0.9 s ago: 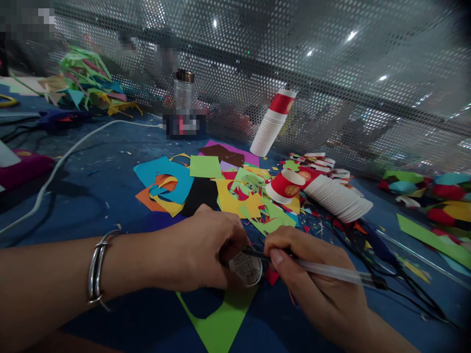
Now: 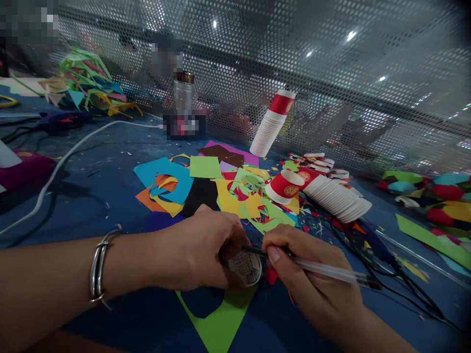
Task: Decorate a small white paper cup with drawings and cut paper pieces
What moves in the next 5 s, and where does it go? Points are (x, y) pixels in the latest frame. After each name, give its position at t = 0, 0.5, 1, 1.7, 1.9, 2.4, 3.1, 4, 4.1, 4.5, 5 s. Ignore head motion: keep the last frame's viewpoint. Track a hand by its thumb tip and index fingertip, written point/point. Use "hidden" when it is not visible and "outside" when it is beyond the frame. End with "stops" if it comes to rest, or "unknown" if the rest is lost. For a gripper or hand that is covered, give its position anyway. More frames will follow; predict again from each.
clear pen with black ends: (309, 266) (307, 265) (312, 261) (321, 262) (319, 261) (320, 264) (318, 262) (321, 265) (321, 264) (327, 267) (381, 267)
left hand: (239, 284)/(225, 262) (240, 285)/(224, 262) (240, 287)/(227, 263) (243, 286)/(246, 259) (242, 288)/(244, 260) (243, 288)/(233, 262) (242, 290)/(247, 262) (243, 287)/(230, 263) (244, 287)/(233, 262) (241, 290)/(238, 261) (218, 283)/(247, 272)
right hand: (273, 246)/(263, 257) (271, 244)/(261, 255) (275, 244)/(266, 255) (280, 243)/(274, 258) (281, 243)/(276, 257) (282, 246)/(275, 261) (282, 243)/(274, 259) (283, 245)/(277, 263) (285, 244)/(279, 261) (287, 245)/(282, 263) (322, 235)/(305, 251)

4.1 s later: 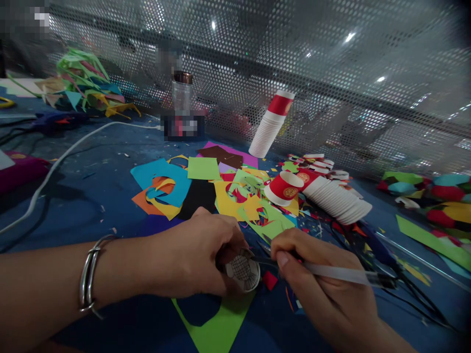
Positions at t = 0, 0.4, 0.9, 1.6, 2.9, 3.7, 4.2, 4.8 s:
clear pen with black ends: (321, 271) (327, 273) (383, 275) (333, 263) (313, 274) (316, 277) (313, 277) (312, 275)
left hand: (241, 294)/(230, 268) (238, 297)/(236, 265) (214, 290)/(245, 278) (225, 287)/(232, 248) (223, 296)/(235, 254) (223, 296)/(234, 252) (223, 296)/(235, 256) (223, 296)/(234, 256)
right hand: (283, 249)/(277, 267) (285, 250)/(280, 268) (321, 239)/(304, 256) (288, 244)/(279, 258) (273, 254)/(267, 267) stops

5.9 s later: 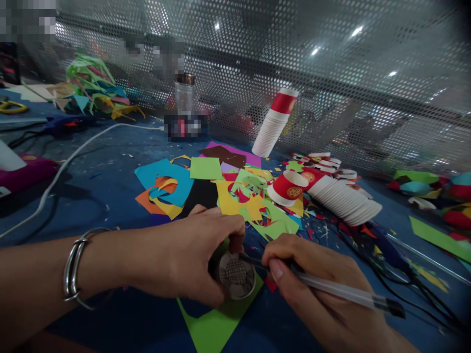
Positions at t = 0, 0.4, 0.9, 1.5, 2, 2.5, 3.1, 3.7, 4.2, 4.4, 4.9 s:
clear pen with black ends: (318, 283) (317, 285) (319, 284) (314, 283) (316, 288) (318, 288) (314, 285) (312, 286) (318, 295) (316, 293) (314, 289)
right hand: (274, 260)/(265, 271) (275, 260)/(264, 275) (275, 261)/(266, 276) (272, 257)/(262, 269) (272, 260)/(260, 271) (273, 264)/(263, 276) (271, 261)/(261, 270) (266, 263)/(258, 272) (273, 269)/(262, 281) (270, 269)/(260, 280) (268, 266)/(258, 272)

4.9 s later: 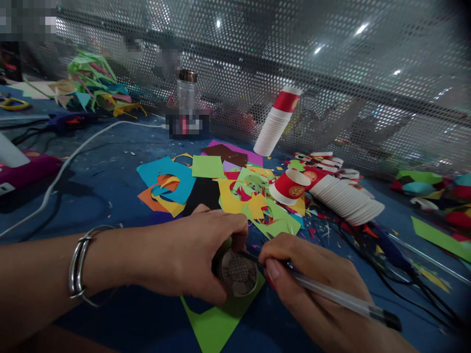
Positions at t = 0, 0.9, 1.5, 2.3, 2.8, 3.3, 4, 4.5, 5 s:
clear pen with black ends: (318, 287) (317, 290) (319, 294) (318, 294) (317, 293) (321, 296) (316, 294) (320, 300) (316, 296)
right hand: (271, 263)/(262, 269) (269, 266)/(261, 274) (273, 269)/(263, 278) (271, 271)/(263, 279) (267, 269)/(258, 274) (271, 270)/(262, 278) (267, 267)/(258, 274) (270, 269)/(261, 281) (267, 270)/(255, 276)

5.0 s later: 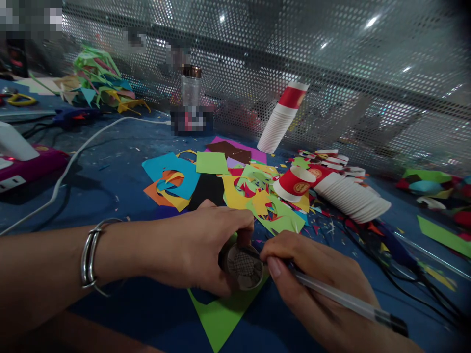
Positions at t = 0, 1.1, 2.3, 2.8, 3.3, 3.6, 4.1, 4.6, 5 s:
clear pen with black ends: (324, 289) (320, 287) (328, 289) (324, 286) (326, 289) (325, 287) (331, 292) (328, 288) (335, 291)
right hand: (274, 264)/(262, 269) (271, 261)/(261, 266) (278, 260)/(266, 268) (273, 262)/(263, 267) (277, 263)/(267, 271) (274, 258)/(264, 265) (278, 260)/(267, 268) (276, 258)/(265, 263) (283, 259)/(272, 268)

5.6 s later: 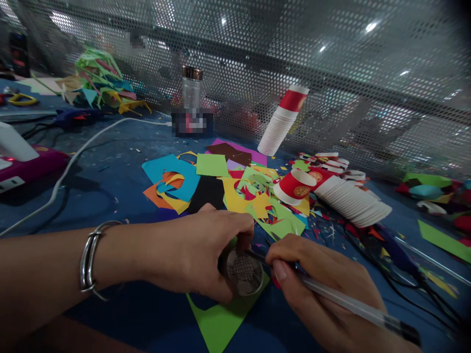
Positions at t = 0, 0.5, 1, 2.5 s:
right hand: (279, 264)/(268, 269) (282, 262)/(271, 271) (284, 266)/(274, 277) (287, 260)/(278, 274)

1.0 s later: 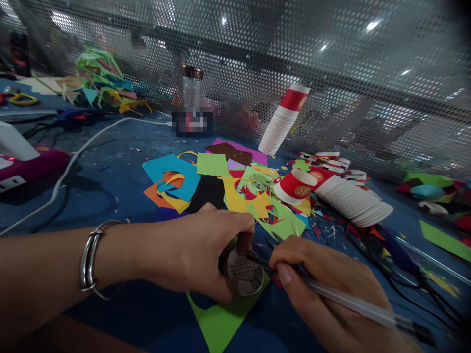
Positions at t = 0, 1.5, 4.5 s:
small paper cup with drawn base: (244, 271) (244, 271) (258, 245)
left hand: (234, 297)/(245, 258) (232, 300)/(244, 257) (255, 272)/(257, 232)

